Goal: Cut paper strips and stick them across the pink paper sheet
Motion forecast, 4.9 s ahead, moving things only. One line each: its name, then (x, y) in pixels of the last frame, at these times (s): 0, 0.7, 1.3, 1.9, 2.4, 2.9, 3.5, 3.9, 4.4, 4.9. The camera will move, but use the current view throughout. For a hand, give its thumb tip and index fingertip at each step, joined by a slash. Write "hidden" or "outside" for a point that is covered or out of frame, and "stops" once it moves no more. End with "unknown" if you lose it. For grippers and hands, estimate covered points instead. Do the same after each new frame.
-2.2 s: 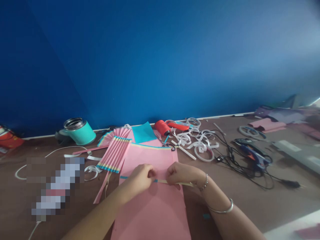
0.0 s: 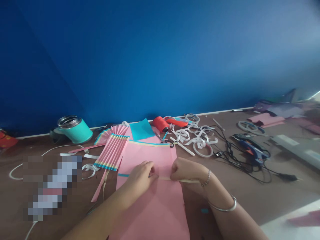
pale yellow paper strip: (173, 179) (174, 179) (174, 179) (173, 174) (176, 172) (177, 172) (177, 171) (178, 171) (177, 171) (181, 164)
left hand: (155, 175)/(155, 174) (155, 175)/(155, 175) (154, 175)/(154, 175) (143, 156)/(144, 153) (159, 175)/(168, 173) (161, 179)/(168, 174) (162, 178)/(167, 173) (161, 179)/(169, 171) stops
right hand: (176, 178)/(178, 182) (177, 179)/(183, 180) (176, 179)/(183, 180) (174, 172)/(177, 178) (174, 168)/(174, 173) (174, 168)/(175, 173) (175, 170)/(176, 174) (173, 169)/(175, 176) (172, 168)/(176, 172) (175, 160)/(176, 165)

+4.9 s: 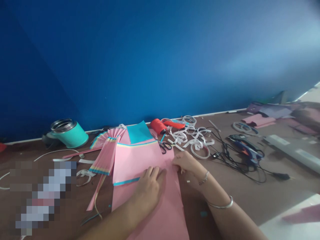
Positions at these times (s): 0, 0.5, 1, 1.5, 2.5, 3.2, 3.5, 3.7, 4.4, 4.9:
pink paper sheet with teal strips: (139, 162) (141, 162) (139, 159) (139, 159) (146, 166) (145, 167) (139, 162) (136, 160) stops
pale yellow paper strip: (179, 167) (181, 150) (175, 145) (174, 142) (171, 141) stops
left hand: (158, 184)/(166, 171) (159, 183)/(168, 176) (167, 152)/(169, 152) (167, 143)/(168, 143) (140, 177)/(145, 173) (145, 193)/(150, 182) (141, 187)/(144, 175) (141, 185)/(142, 172) (145, 189)/(146, 174) (146, 189)/(148, 175)
right hand: (173, 163)/(175, 168) (176, 143)/(175, 145) (177, 139)/(176, 139) (179, 141)/(176, 139) (174, 144)/(172, 145) (173, 145)/(172, 149) (171, 148)/(171, 153) (177, 144)/(176, 149) (153, 169)/(152, 171) (152, 170)/(152, 171)

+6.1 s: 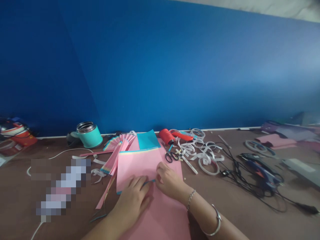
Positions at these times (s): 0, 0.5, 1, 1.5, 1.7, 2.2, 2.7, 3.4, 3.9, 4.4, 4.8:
right hand: (160, 178)/(158, 179) (160, 179)/(157, 180) (161, 177)/(159, 180) (164, 176)/(163, 179) (165, 176)/(165, 178) (177, 168)/(176, 169) (184, 159)/(183, 161) (171, 172)/(174, 180) (170, 176)/(175, 183) (170, 178)/(170, 183) (162, 174)/(165, 178)

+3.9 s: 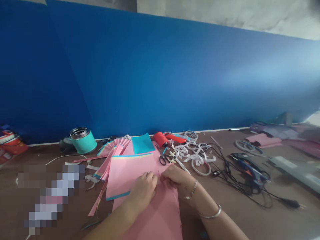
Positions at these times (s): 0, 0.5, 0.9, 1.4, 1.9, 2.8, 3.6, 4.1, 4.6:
left hand: (151, 188)/(156, 186) (152, 183)/(155, 183) (151, 179)/(153, 181) (150, 179)/(153, 180) (150, 176)/(154, 176) (149, 177)/(153, 179) (151, 176)/(153, 179) (149, 171)/(150, 177) (152, 175)/(154, 177)
right hand: (164, 178)/(168, 185) (164, 181)/(164, 185) (156, 177)/(159, 181) (155, 176)/(157, 179) (155, 175)/(156, 178) (154, 176)/(156, 179) (157, 177)/(157, 180) (158, 178)/(156, 180) (168, 181)/(171, 187)

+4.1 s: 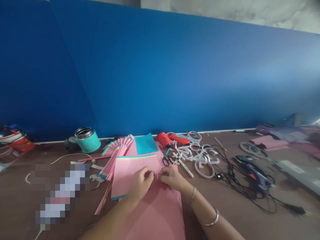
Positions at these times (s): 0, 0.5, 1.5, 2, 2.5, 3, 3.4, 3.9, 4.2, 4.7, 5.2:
left hand: (153, 172)/(154, 178) (156, 177)/(157, 178) (151, 189)/(157, 189) (151, 190)/(157, 188) (155, 188)/(158, 191) (152, 198)/(156, 197) (148, 194)/(160, 191) (154, 193)/(165, 188) (160, 195)/(166, 188) (161, 194)/(168, 184) (159, 195)/(168, 184)
right hand: (161, 179)/(159, 181) (171, 182)/(173, 188) (165, 185)/(162, 186) (169, 170)/(171, 175) (172, 163)/(174, 170) (184, 155)/(182, 154) (186, 153)/(185, 151) (187, 151)/(185, 148) (178, 152)/(175, 152) (185, 152)/(182, 152) (186, 156)/(183, 156)

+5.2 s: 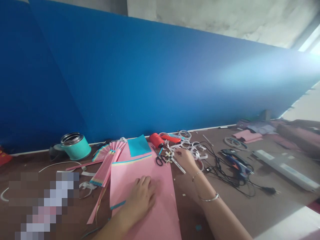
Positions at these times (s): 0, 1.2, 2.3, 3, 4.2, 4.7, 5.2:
thin white tape roll: (198, 165) (192, 164) (152, 160) (153, 164) (154, 166) (160, 171) (161, 172)
left hand: (154, 194)/(162, 183) (147, 191)/(154, 188) (148, 172)/(153, 166) (146, 170)/(149, 172) (148, 170)/(147, 173) (154, 181)/(153, 185) (154, 184)/(150, 189)
right hand: (178, 154)/(175, 155) (185, 162)/(184, 162) (151, 168)/(146, 164) (149, 173)/(146, 175) (158, 170)/(156, 174) (168, 178)/(164, 183) (170, 179)/(167, 184)

